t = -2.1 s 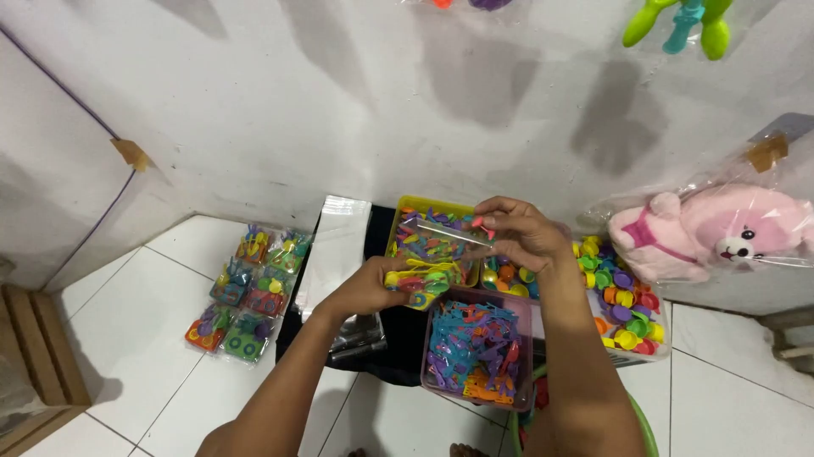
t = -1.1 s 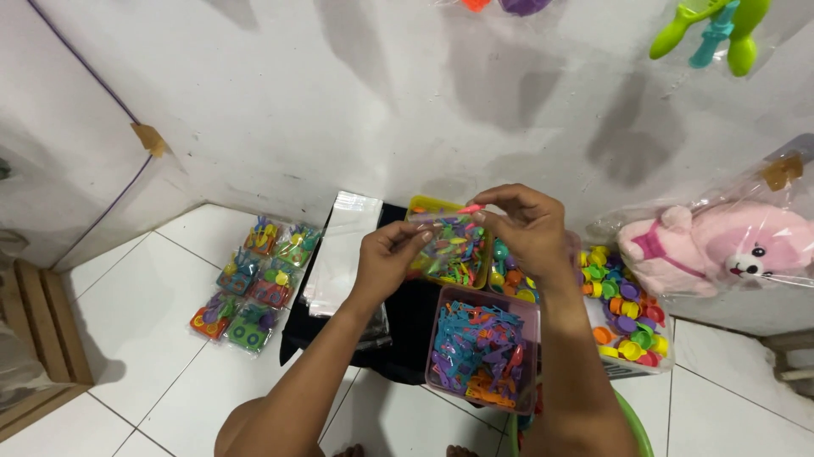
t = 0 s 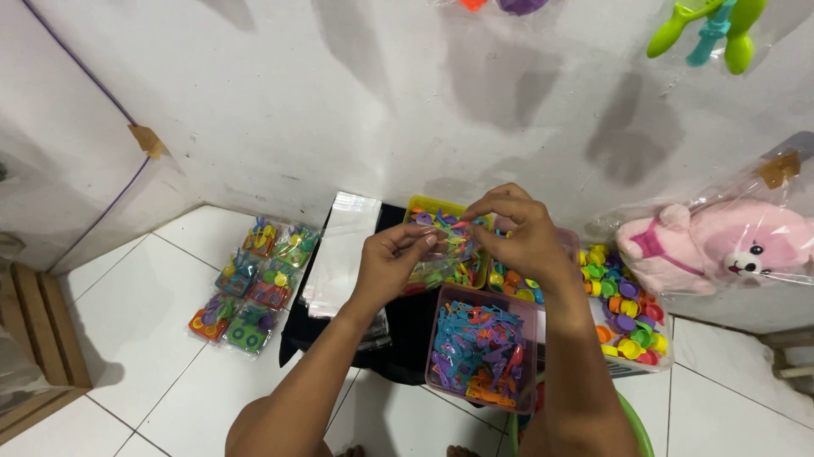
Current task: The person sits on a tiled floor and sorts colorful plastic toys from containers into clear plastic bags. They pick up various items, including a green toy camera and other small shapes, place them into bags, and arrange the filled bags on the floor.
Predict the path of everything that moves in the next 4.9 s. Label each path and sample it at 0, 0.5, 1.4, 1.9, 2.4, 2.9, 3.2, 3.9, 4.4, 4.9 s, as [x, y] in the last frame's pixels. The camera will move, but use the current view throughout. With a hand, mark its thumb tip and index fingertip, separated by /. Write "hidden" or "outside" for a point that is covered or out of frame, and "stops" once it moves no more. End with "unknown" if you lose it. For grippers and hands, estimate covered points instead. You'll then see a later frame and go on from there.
clear bag of toys with yellow stove: [443, 260] [435, 270] [443, 265] [439, 273] [445, 265] [443, 268] [443, 271] [446, 270] [437, 258] [403, 247]
left hand: [438, 238]/[440, 227] [441, 237]/[446, 225] [445, 235]/[449, 225] [442, 231]/[447, 222] [444, 233]/[445, 226] [446, 234]/[449, 226] [449, 238]/[449, 230] [449, 238]/[450, 231] [437, 228]/[440, 219] [390, 208]/[396, 200]
right hand: [469, 231]/[464, 219] [472, 236]/[463, 224] [466, 231]/[459, 220] [464, 236]/[453, 230] [465, 228]/[461, 216] [472, 242]/[462, 230] [469, 235]/[460, 224] [468, 245]/[458, 235] [491, 214]/[488, 198] [466, 232]/[463, 226]

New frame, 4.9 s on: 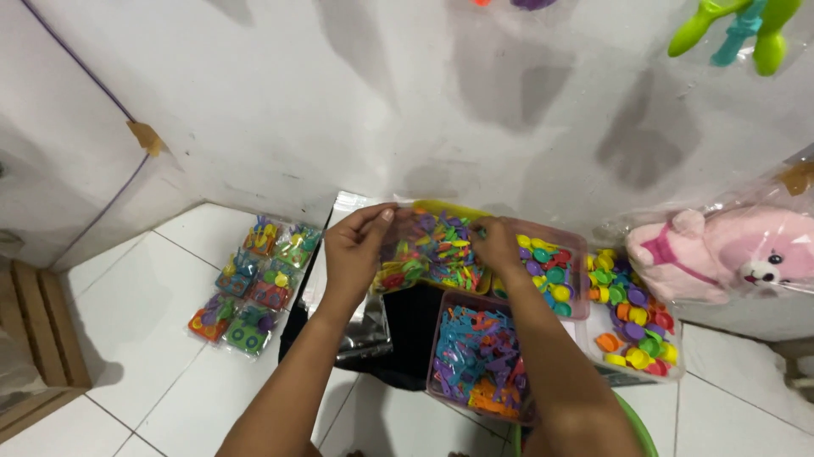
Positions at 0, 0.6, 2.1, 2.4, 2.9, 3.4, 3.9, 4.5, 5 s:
clear bag of toys with yellow stove: [407, 251] [388, 241] [435, 264] [434, 265] [431, 269] [431, 263] [430, 253] [446, 244] [455, 245]
small purple toy piece: hidden hidden [448, 234] [444, 240] hidden hidden hidden [438, 250] [435, 252]
left hand: [394, 211]/[400, 202] [372, 208]/[381, 198] [434, 237]/[437, 230] [434, 236]/[436, 230] [440, 237]/[444, 232] [414, 220]/[425, 219] [436, 266]/[416, 205] [460, 283]/[455, 249] [462, 264]/[453, 249]
right hand: [472, 233]/[469, 227] [423, 234]/[431, 226] [458, 236]/[454, 225] [455, 245]/[449, 233] [450, 252]/[440, 245] [436, 267]/[465, 199] [439, 246]/[436, 245] [468, 245]/[472, 242] [472, 243]/[477, 241]

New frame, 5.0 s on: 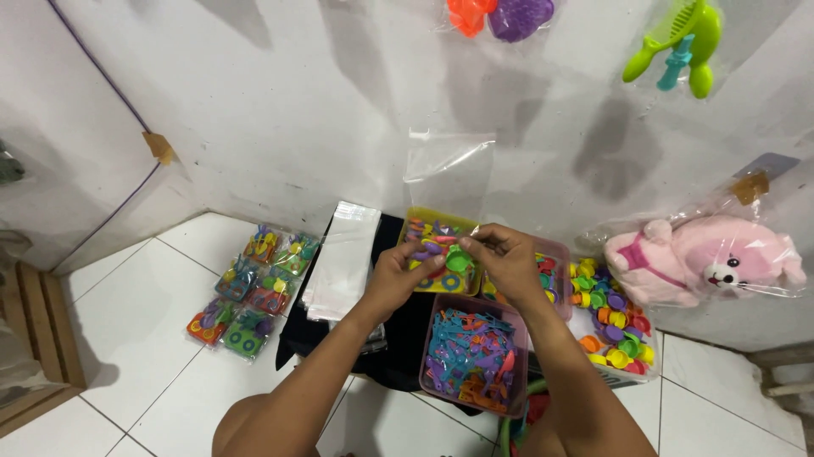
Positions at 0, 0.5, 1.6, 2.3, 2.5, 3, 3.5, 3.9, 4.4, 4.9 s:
clear bag of toys with yellow stove: [444, 244] [431, 249] [435, 252] [433, 246] [432, 245] [430, 247] [433, 249] [432, 247] [440, 259] [461, 264]
small purple toy piece: [426, 250] [414, 247] hidden [419, 246] [420, 245] [413, 244] hidden hidden hidden [453, 242]
left hand: [450, 260]/[442, 248] [444, 252]/[433, 238] [435, 245]/[435, 234] [416, 225]/[417, 227] [415, 224]/[417, 224] [409, 225]/[397, 212] [413, 234]/[413, 217] [408, 236]/[411, 229] [419, 248]/[412, 245] [463, 290]/[447, 246]
right hand: [459, 241]/[463, 240] [439, 256]/[445, 234] [453, 235]/[458, 229] [459, 230]/[480, 215] [456, 234]/[480, 224] [465, 227]/[471, 223] [455, 237]/[461, 222] [456, 236]/[457, 225] [465, 245]/[463, 241] [506, 224]/[509, 216]

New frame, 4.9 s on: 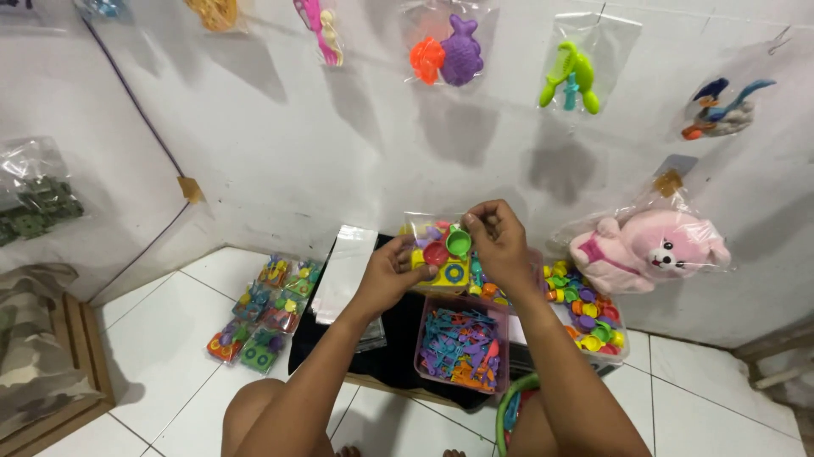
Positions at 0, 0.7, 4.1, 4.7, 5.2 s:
clear bag of toys with yellow stove: [438, 251] [426, 236] [292, 281] [307, 284] [301, 278]
small purple toy piece: [430, 235] [418, 218] hidden hidden hidden
left hand: [440, 271]/[427, 240] [430, 252]/[415, 222] [280, 289]/[271, 288] [297, 287]/[286, 285] [286, 285]/[277, 286]
right hand: [469, 217]/[472, 211] [446, 248]/[460, 209] unknown

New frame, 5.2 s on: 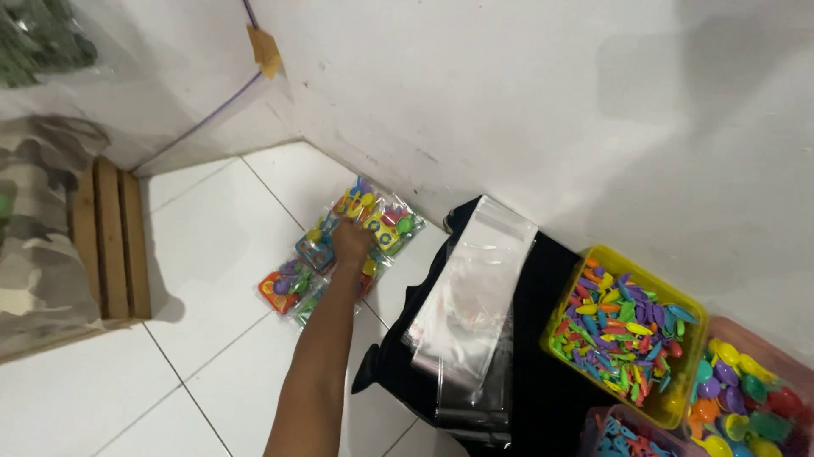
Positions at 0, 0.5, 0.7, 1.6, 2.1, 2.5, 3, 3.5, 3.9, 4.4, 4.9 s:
clear bag of toys with yellow stove: [389, 225] [398, 251] stops
empty clear plastic bag: hidden hidden hidden [472, 347] [595, 406] outside outside outside outside outside outside
left hand: [369, 230]/[356, 223] [389, 242]/[383, 227] [457, 380]/[446, 351] [455, 389]/[451, 386] [585, 400]/[595, 392] outside outside outside outside outside outside

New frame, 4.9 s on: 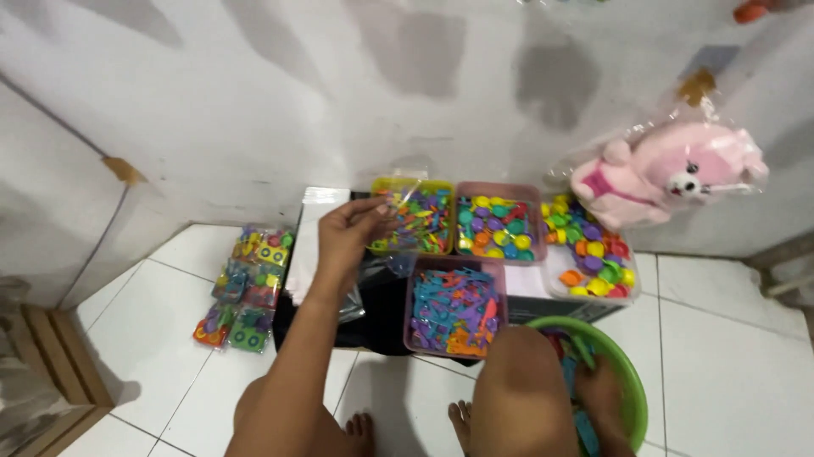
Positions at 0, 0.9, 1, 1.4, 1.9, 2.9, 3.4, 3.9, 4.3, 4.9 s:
empty clear plastic bag: [402, 222] [380, 219] [379, 221] [398, 236] [403, 251] [380, 281] [380, 280] [382, 272] [386, 272] [391, 265]
green toy stove: [546, 308] [454, 184] [458, 183] [438, 185] [418, 203] [411, 227] [411, 229] [406, 216] [403, 216] [399, 214]
left hand: [387, 211]/[386, 201] [365, 211]/[363, 205] [367, 215]/[365, 210] [389, 236]/[389, 230] [401, 242]/[400, 234] [411, 241]/[410, 232] [411, 240]/[409, 226] [403, 228]/[402, 216] [401, 225]/[399, 209] [393, 213]/[392, 206]
right hand: [581, 363]/[589, 360] [478, 168]/[480, 159] [480, 170]/[479, 161] [454, 179]/[467, 157] [421, 201]/[430, 172] [404, 224]/[404, 193] [406, 227]/[402, 198] [407, 223]/[407, 190] [411, 222]/[408, 196] [415, 221]/[418, 183]

